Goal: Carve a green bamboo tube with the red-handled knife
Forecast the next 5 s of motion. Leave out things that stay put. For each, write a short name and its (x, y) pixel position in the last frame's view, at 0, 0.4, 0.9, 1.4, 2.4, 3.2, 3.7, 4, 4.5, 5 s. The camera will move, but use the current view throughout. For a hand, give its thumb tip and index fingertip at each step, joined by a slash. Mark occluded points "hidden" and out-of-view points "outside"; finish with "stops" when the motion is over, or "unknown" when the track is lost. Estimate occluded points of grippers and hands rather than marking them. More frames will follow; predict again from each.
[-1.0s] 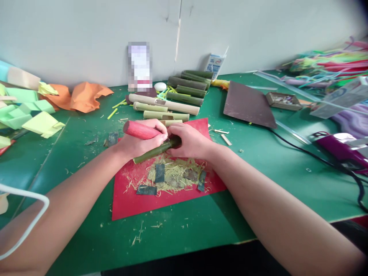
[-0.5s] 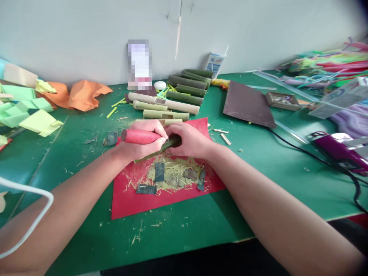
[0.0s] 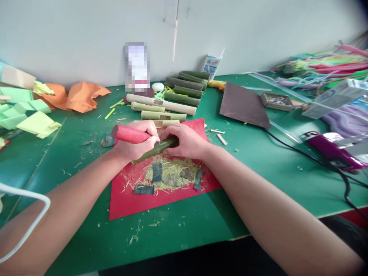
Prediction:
left hand: (155, 139)/(154, 144) (154, 135)/(155, 140) (163, 139)/(164, 138) (160, 139)/(160, 142) (163, 138)/(164, 138) (158, 140)/(155, 144) (161, 139)/(163, 141) (163, 139)/(166, 140) (157, 140)/(156, 145) (162, 136)/(161, 137)

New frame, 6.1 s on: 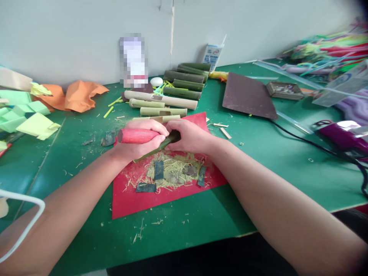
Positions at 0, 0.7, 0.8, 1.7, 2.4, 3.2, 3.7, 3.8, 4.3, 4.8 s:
red-handled knife: (142, 136) (133, 136) (132, 137) (141, 135) (139, 136) (130, 139) (137, 138) stops
left hand: (163, 136)/(168, 137) (158, 137)/(158, 142) (158, 137)/(158, 142) (164, 135)/(166, 133) (162, 134)/(163, 133) (154, 134)/(152, 140) (160, 134)/(160, 135) (160, 134)/(161, 135) (162, 134)/(163, 134) (159, 135)/(159, 138)

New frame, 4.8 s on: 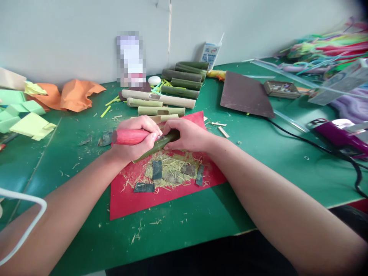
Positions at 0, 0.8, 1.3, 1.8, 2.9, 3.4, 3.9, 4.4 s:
red-handled knife: (135, 136) (134, 137) (137, 137) (124, 141) (137, 137) (126, 138) (135, 137) (136, 137)
left hand: (157, 135)/(157, 138) (158, 133)/(159, 135) (160, 134)/(161, 136) (150, 134)/(149, 140) (159, 134)/(160, 136) (152, 133)/(149, 140) (158, 133)/(161, 135) (158, 134)/(161, 136)

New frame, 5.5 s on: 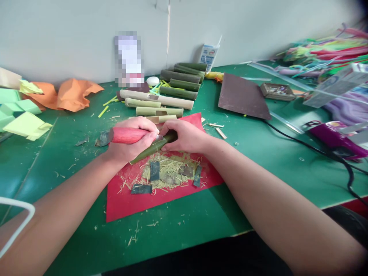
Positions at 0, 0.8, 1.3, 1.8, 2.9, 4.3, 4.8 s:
left hand: (156, 133)/(157, 134) (152, 134)/(152, 140) (153, 131)/(155, 134) (158, 135)/(159, 135) (156, 132)/(156, 133) (151, 132)/(149, 138) (151, 129)/(150, 136)

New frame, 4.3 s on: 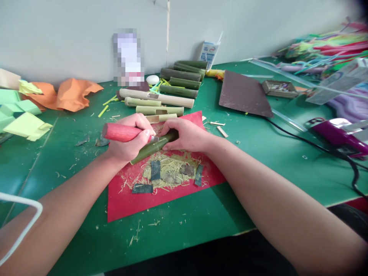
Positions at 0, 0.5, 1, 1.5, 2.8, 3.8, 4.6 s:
red-handled knife: (127, 133) (127, 133) (132, 133) (133, 134) (133, 137) (130, 135) (135, 135)
left hand: (151, 131)/(150, 138) (151, 128)/(150, 135) (155, 129)/(156, 132) (157, 132)/(158, 132) (157, 131)/(159, 134) (155, 130)/(156, 138) (159, 133)/(160, 133)

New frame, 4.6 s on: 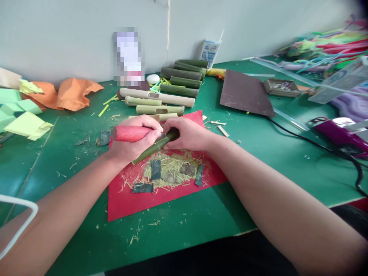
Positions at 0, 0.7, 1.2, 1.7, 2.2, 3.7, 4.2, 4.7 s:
red-handled knife: (136, 134) (123, 134) (132, 134) (134, 133) (127, 135) (129, 110) (111, 109) (123, 109)
left hand: (159, 132)/(161, 132) (150, 131)/(148, 138) (156, 129)/(156, 133) (157, 131)/(158, 132) (151, 131)/(151, 138) (137, 107)/(146, 114) (138, 103)/(135, 106) (149, 112)/(144, 107)

